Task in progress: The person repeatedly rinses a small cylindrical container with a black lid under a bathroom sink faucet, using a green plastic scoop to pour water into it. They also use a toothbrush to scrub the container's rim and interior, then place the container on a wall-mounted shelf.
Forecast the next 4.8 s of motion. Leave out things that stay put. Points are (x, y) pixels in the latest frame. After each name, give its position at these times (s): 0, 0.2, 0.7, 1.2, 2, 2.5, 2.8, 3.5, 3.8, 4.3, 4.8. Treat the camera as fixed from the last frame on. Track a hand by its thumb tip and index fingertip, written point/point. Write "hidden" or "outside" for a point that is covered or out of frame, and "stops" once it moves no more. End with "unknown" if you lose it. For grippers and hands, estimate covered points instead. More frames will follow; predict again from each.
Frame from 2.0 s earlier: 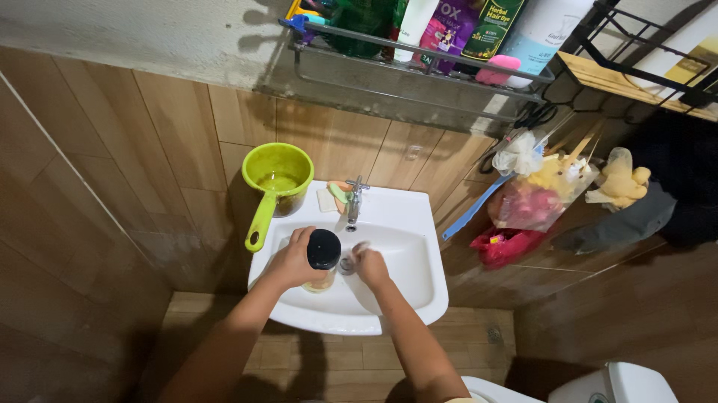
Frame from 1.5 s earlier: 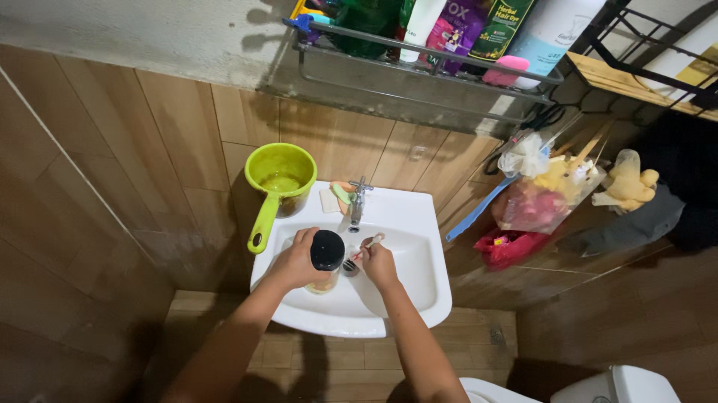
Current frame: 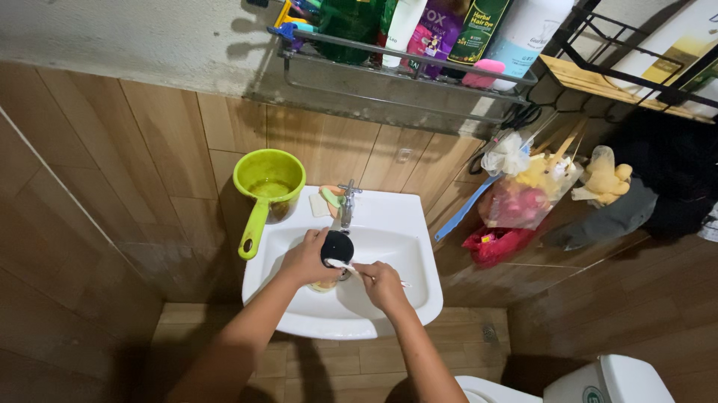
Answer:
clear jar with black lid: (331, 261) (330, 261) (330, 260) (328, 262) (328, 262) (328, 261) (328, 260) (332, 261) (327, 262) (326, 263) (320, 270)
red and white toothbrush: (361, 272) (362, 272) (362, 269) (370, 269) (359, 254) (349, 260) (345, 268) (372, 271) (363, 272) (358, 271) (349, 271)
left hand: (339, 277)/(324, 228) (339, 277)/(328, 229) (338, 275)/(330, 231) (337, 276)/(328, 231) (336, 276)/(326, 231) (335, 275)/(325, 230) (333, 275)/(324, 231) (338, 242)/(327, 231) (327, 278)/(333, 229) (336, 282)/(328, 231) (328, 283)/(322, 232)
right hand: (364, 274)/(354, 265) (361, 274)/(352, 266) (360, 269)/(352, 266) (363, 268)/(354, 266) (361, 259)/(353, 251) (353, 262)/(344, 250) (350, 273)/(341, 262) (379, 275)/(375, 266) (368, 275)/(364, 265) (362, 273)/(358, 262) (357, 275)/(347, 255)

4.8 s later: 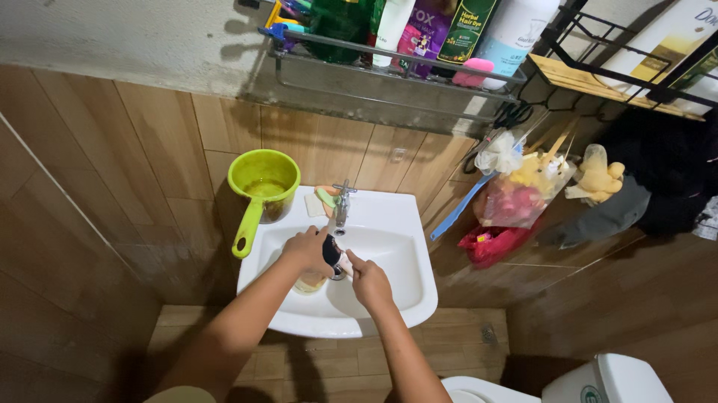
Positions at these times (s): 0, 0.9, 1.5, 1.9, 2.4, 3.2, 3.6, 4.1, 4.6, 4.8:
clear jar with black lid: (321, 265) (321, 264) (322, 262) (322, 262) (323, 261) (323, 258) (322, 260) (320, 259) (320, 266) (322, 250)
red and white toothbrush: (350, 266) (347, 264) (348, 272) (348, 270) (348, 269) (344, 245) (371, 249) (385, 207) stops
left hand: (329, 277)/(324, 227) (331, 274)/(321, 229) (334, 272)/(322, 227) (333, 272)/(322, 228) (333, 271)/(324, 229) (333, 266)/(322, 225) (335, 271)/(320, 225) (330, 274)/(315, 225) (326, 273)/(321, 249) (324, 259)/(321, 230)
right hand: (358, 270)/(348, 251) (355, 269)/(348, 249) (356, 284)/(348, 263) (359, 280)/(349, 260) (361, 281)/(351, 259) (345, 261)/(343, 239) (380, 257)/(375, 250) (392, 211)/(386, 203) (290, 205)/(279, 216) (262, 197)/(247, 208)

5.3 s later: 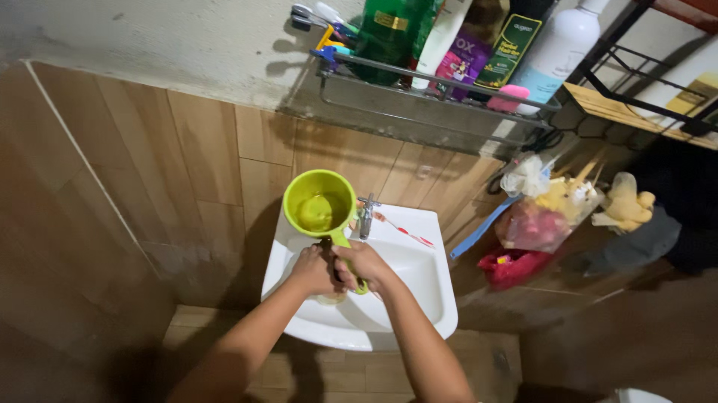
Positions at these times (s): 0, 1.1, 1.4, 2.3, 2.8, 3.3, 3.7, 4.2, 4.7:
clear jar with black lid: (331, 284) (336, 282) (335, 279) (338, 277) (337, 270) (337, 269) (339, 270) (344, 274) (346, 274)
green plastic scoop: (322, 209) (372, 220) (371, 220) (369, 222) (378, 222) (374, 222) (368, 223) (369, 216) (370, 217)
left hand: (342, 287)/(333, 266) (352, 263)/(345, 252) (350, 268)/(343, 248) (352, 255)/(343, 245) (339, 245)/(331, 245) (350, 271)/(346, 238) (345, 282)/(340, 243) (357, 284)/(350, 237) (358, 277)/(350, 245)
right hand: (335, 249)/(337, 255) (381, 271)/(388, 270) (380, 271)/(386, 271) (380, 272)/(387, 274) (386, 269)/(391, 277) (384, 270)/(389, 276) (379, 274)/(390, 275) (382, 270)/(394, 272) (387, 276)/(400, 275)

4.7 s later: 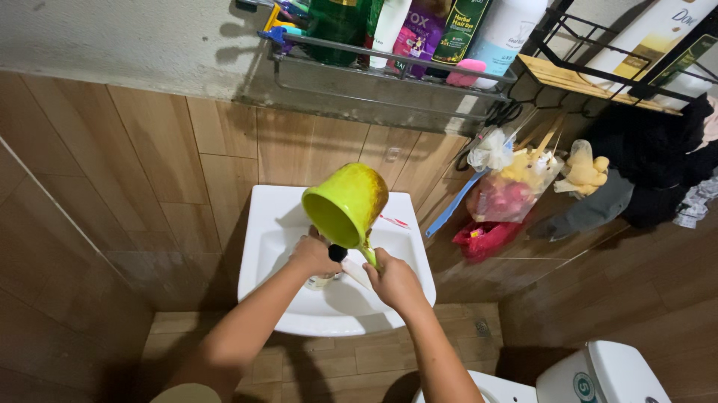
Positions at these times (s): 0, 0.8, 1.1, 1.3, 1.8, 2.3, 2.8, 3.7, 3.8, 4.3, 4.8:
clear jar with black lid: (325, 265) (303, 258) (294, 257) (289, 264) (282, 269) (286, 270) (288, 267) (334, 260) (335, 258) (320, 263) (342, 257)
red and white toothbrush: (388, 219) (388, 219) (388, 219) (388, 219) (388, 219) (388, 219) (388, 219) (391, 206) (391, 208) (377, 261) (390, 259)
green plastic scoop: (346, 206) (361, 195) (346, 187) (312, 185) (286, 196) (283, 198) (282, 179) stops
left hand: (338, 268)/(328, 236) (279, 243)/(285, 235) (263, 236)/(274, 243) (261, 242)/(272, 247) (274, 274)/(265, 230) (275, 267)/(264, 232) (271, 255)/(264, 239) (328, 276)/(323, 234) (324, 275)/(322, 233) (315, 292)/(316, 235) (350, 275)/(342, 238)
right hand: (365, 265)/(377, 263) (373, 245)/(378, 238) (363, 227)/(362, 235) (338, 219)/(338, 230) (310, 219)/(322, 216) (322, 217)/(332, 201) (320, 221)/(332, 198) (395, 214)/(398, 208) (397, 212)/(397, 210) (382, 259)/(381, 259) (399, 264)/(394, 261)

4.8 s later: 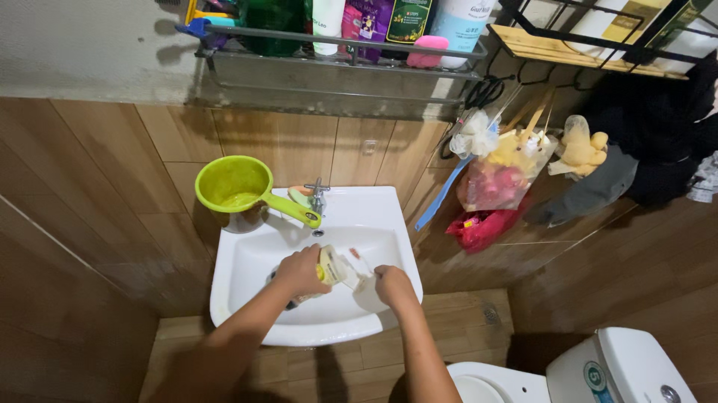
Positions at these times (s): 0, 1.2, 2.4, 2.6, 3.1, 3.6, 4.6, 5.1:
red and white toothbrush: (369, 272) (341, 264) (347, 283) (350, 286) (344, 276) (345, 262) (352, 272) (342, 264)
right hand: (379, 276)/(374, 272) (352, 282)/(345, 266) (360, 294)/(354, 276) (366, 298)/(360, 280) (353, 290)/(347, 272) (356, 285)/(349, 266) (359, 288)/(354, 270) (351, 285)/(342, 268)

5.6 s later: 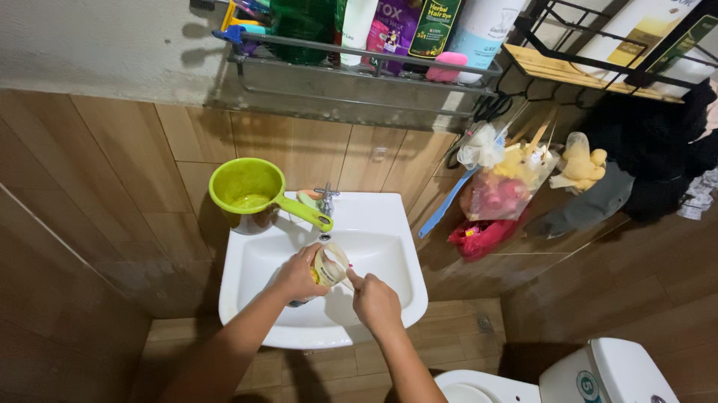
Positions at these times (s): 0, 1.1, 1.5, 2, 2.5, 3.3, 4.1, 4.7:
left hand: (326, 291)/(319, 243) (322, 288)/(311, 242) (322, 287)/(310, 241) (320, 286)/(304, 242) (320, 286)/(302, 242) (318, 293)/(307, 245) (318, 295)/(313, 247) (324, 294)/(316, 248)
right hand: (358, 283)/(346, 268) (353, 287)/(342, 273) (349, 289)/(339, 273) (348, 300)/(339, 280) (350, 306)/(342, 284) (355, 285)/(352, 273) (352, 274)/(340, 259) (359, 277)/(350, 262)

